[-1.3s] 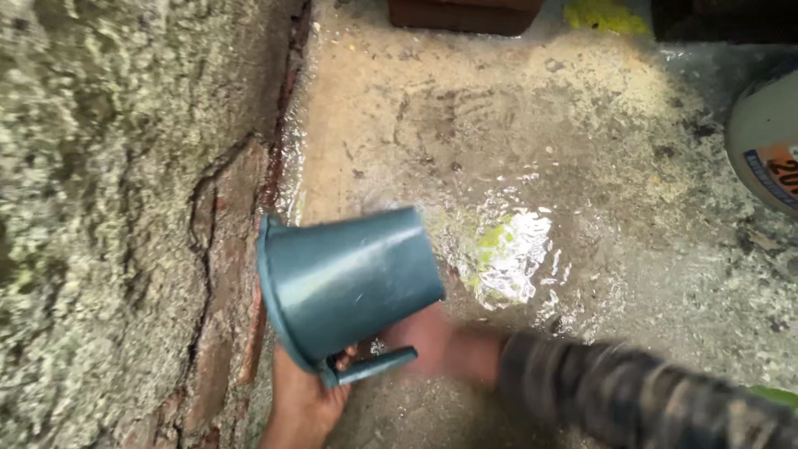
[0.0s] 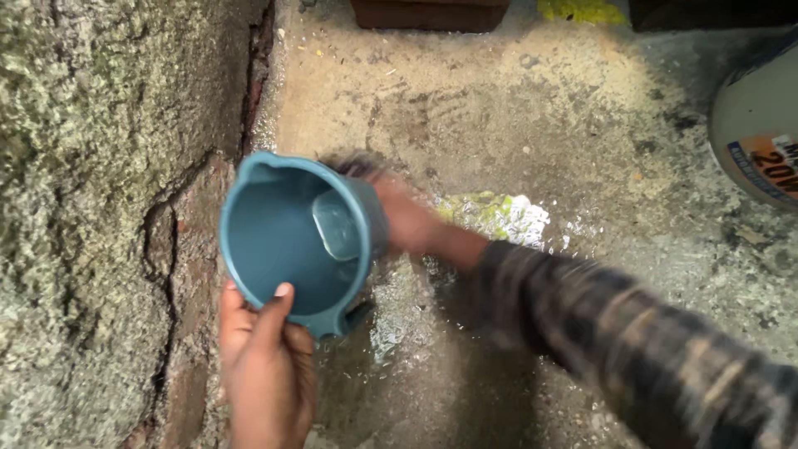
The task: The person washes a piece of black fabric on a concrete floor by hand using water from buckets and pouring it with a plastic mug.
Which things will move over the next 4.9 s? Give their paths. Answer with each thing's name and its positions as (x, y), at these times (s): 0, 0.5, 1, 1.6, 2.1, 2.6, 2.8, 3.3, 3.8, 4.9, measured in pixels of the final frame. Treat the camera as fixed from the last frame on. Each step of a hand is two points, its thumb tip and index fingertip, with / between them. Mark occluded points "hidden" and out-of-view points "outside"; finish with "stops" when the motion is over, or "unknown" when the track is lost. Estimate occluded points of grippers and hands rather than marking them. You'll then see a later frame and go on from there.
teal plastic mug: (303, 244) (330, 239) (332, 203) (341, 199) stops
black cloth: (358, 167) (523, 226) (465, 294) (433, 329) outside outside outside outside outside outside
left hand: (285, 286)/(260, 255) (316, 281)/(293, 257) (311, 261)/(280, 232) outside/(328, 403) outside/(335, 425) outside outside outside outside outside
right hand: (361, 225)/(343, 212) (491, 302)/(481, 269) (497, 329)/(462, 314) (450, 375)/(427, 361) (366, 434)/outside outside outside outside outside outside

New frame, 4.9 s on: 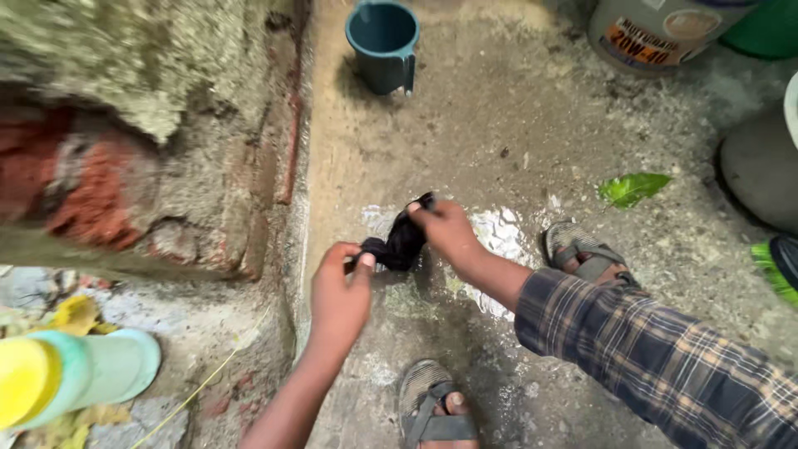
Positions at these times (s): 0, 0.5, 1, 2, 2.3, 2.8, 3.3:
black cloth: (400, 239) (444, 234) (567, 200) (553, 240) (552, 259) (523, 294) (576, 272)
left hand: (369, 255)/(361, 252) (376, 189)/(384, 186) (563, 116)/(545, 120) (566, 192)/(544, 184) (511, 248)/(499, 231) (505, 401)/(504, 383) (519, 412)/(513, 395)
right hand: (411, 209)/(415, 227) (521, 187)/(529, 174) (656, 351)/(613, 297) (557, 246)/(561, 254) (578, 239)/(573, 243) (522, 350)/(528, 349) (610, 281)/(620, 265)

